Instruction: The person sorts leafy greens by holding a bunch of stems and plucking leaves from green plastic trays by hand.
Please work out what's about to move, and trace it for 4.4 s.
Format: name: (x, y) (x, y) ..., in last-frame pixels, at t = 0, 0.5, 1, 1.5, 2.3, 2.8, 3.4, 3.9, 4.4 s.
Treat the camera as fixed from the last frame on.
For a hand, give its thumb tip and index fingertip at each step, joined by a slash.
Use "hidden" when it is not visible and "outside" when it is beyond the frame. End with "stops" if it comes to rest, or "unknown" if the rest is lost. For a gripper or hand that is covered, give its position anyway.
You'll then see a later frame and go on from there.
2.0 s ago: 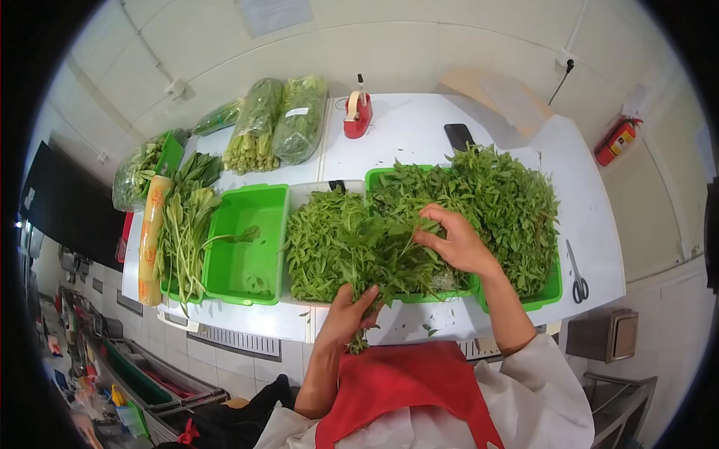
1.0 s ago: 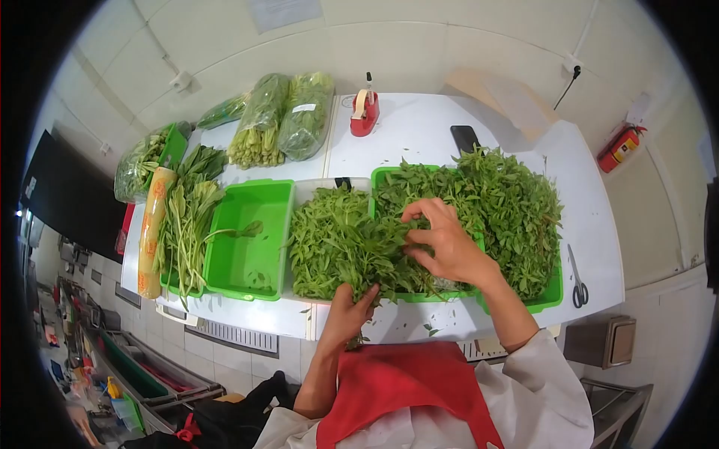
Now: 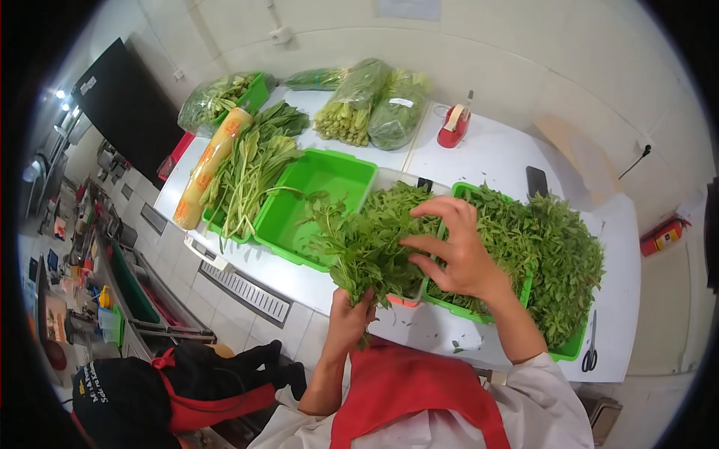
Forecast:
bunch of leafy green stems: (362, 258) (341, 265) (367, 257) (442, 265) (462, 264) (459, 266) (451, 266) (445, 268) (414, 262)
left hand: (372, 282)/(373, 287) (353, 290)/(354, 303) (372, 287)/(372, 297) (431, 289)/(437, 293) (448, 283)/(448, 291) (446, 288)/(449, 291) (438, 291)/(449, 291) (447, 296)/(447, 291) (425, 294)/(427, 280)
right hand: (422, 251)/(415, 242) (443, 196)/(438, 191) (429, 239)/(429, 223) (498, 267)/(499, 258) (515, 260)/(518, 248) (515, 256)/(516, 252) (500, 281)/(500, 270) (514, 275)/(522, 264) (504, 272)/(506, 256)

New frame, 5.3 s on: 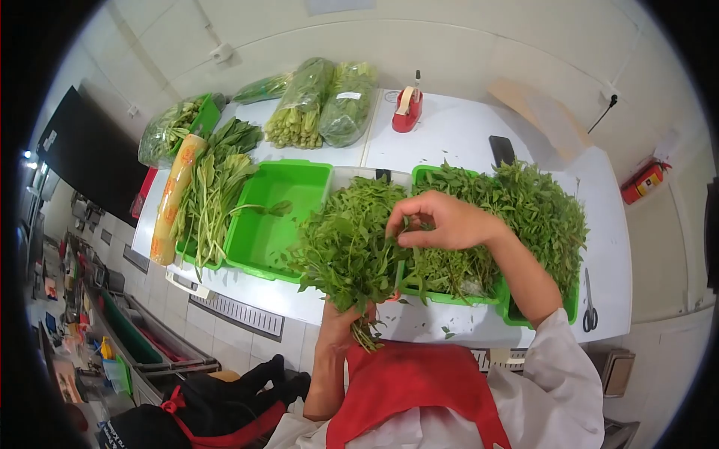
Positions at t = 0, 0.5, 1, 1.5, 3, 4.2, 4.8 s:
bunch of leafy green stems: (351, 265) (334, 268) (314, 266) (324, 261) (343, 256) (340, 258) (317, 268)
left hand: (369, 299)/(365, 282) (356, 297)/(353, 283) (342, 295)/(339, 281) (350, 285)/(345, 278) (363, 280)/(363, 274) (369, 283)/(364, 275) (349, 285)/(344, 279)
right hand: (401, 243)/(395, 236) (369, 244)/(371, 230) (393, 163)/(393, 153) (401, 202)/(394, 199) (400, 253)/(393, 215) (404, 267)/(403, 266) (369, 242)/(364, 226)

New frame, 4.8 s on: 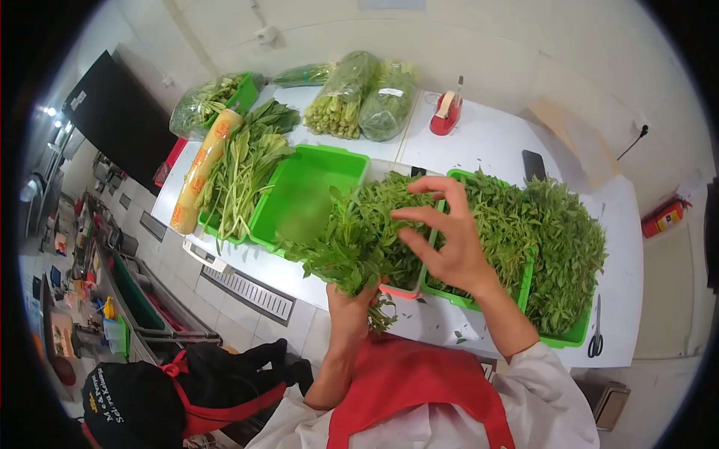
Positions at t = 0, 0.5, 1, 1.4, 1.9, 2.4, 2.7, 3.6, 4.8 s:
bunch of leafy green stems: (348, 254) (344, 240) (371, 241) (357, 247) (345, 247) (382, 239) (401, 232) (391, 233) (377, 239)
left hand: (378, 275)/(373, 268) (385, 269)/(377, 261) (396, 274)/(392, 268) (386, 281)/(378, 268) (380, 277)/(372, 265) (409, 269)/(411, 262) (431, 263)/(430, 251) (418, 255)/(420, 246) (405, 265)/(399, 251)
right hand: (408, 232)/(406, 217) (436, 206)/(443, 203) (444, 258)/(429, 250) (411, 254)/(412, 248) (411, 233)/(407, 214) (492, 237)/(489, 227) (462, 258)/(462, 256) (535, 210)/(528, 216) (419, 262)/(423, 251)

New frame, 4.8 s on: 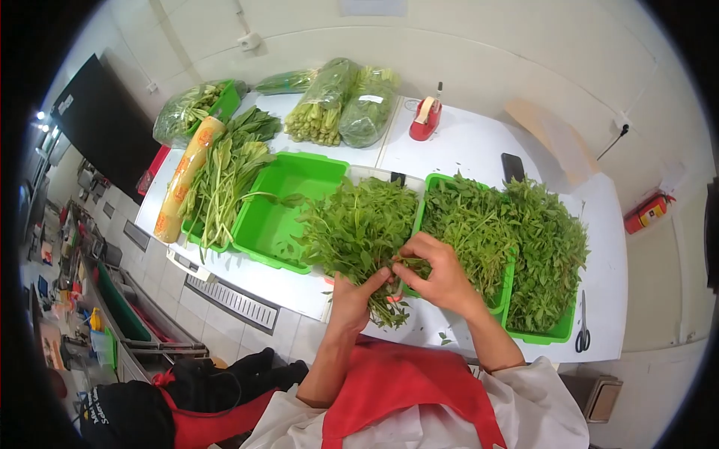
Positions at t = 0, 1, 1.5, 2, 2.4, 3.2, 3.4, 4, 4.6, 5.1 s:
bunch of leafy green stems: (357, 242) (330, 248) (336, 247) (339, 243) (333, 249) (340, 247) (341, 246) (338, 247) (338, 248) (345, 246)
left hand: (386, 268)/(380, 254) (364, 277)/(353, 271) (365, 276)/(366, 268) (359, 267)/(361, 270) (357, 271)/(355, 275) (366, 267)/(368, 261) (372, 270)/(369, 260) (374, 270)/(367, 265) (366, 275)/(355, 258) (370, 285)/(369, 269)
right hand: (400, 264)/(403, 253) (395, 215)/(387, 196) (364, 227)/(369, 220) (383, 205)/(384, 202) (406, 203)/(400, 195) (397, 257)/(393, 241) (403, 256)/(396, 237) (388, 264)/(388, 253) (377, 224)/(374, 212) (366, 250)/(363, 237)

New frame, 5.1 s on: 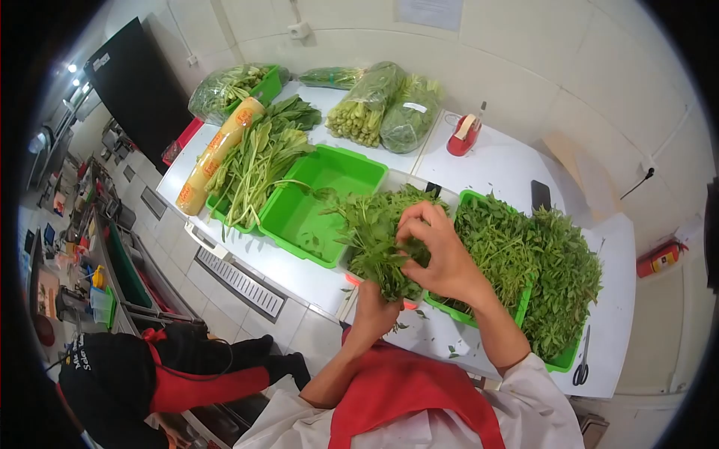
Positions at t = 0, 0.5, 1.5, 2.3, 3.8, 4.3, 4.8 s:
bunch of leafy green stems: (380, 247) (388, 250) (377, 245) (387, 243) (423, 248) (421, 246) (415, 244)
left hand: (398, 289)/(399, 273) (407, 296)/(406, 282) (400, 277)/(394, 272) (412, 275)/(408, 273) (440, 282)/(438, 279) (437, 283)/(436, 276) (437, 276)/(435, 270)
right hand: (406, 254)/(407, 241) (416, 245)/(418, 233) (413, 247)/(416, 239) (455, 239)/(457, 228) (529, 248)/(530, 240) (483, 267)/(486, 258) (473, 251)/(480, 247)

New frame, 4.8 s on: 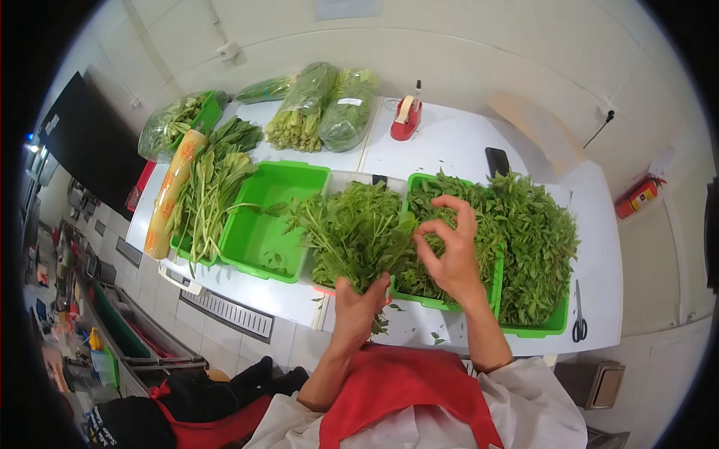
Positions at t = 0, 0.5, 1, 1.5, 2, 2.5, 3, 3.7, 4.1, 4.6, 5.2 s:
bunch of leafy green stems: (357, 245) (289, 260) (288, 260) (301, 258) (300, 258) (348, 243) (360, 237) (351, 241) (354, 240) (342, 246) (296, 259)
left hand: (388, 272)/(384, 267) (328, 284)/(319, 281) (323, 282)/(313, 276) (335, 284)/(324, 276) (332, 275)/(326, 273) (376, 266)/(375, 255) (381, 260)/(385, 255) (368, 258)/(374, 251) (366, 259)/(376, 255) (374, 267)/(366, 258) (337, 273)/(329, 266)
right hand: (420, 239)/(425, 233) (400, 203)/(401, 200) (349, 267)/(344, 264) (364, 230)/(365, 225) (370, 247)/(368, 233) (430, 237)/(431, 238) (480, 220)/(483, 209) (390, 251)/(393, 244) (383, 249)/(387, 248) (390, 249)/(392, 245) (380, 215)/(378, 201)

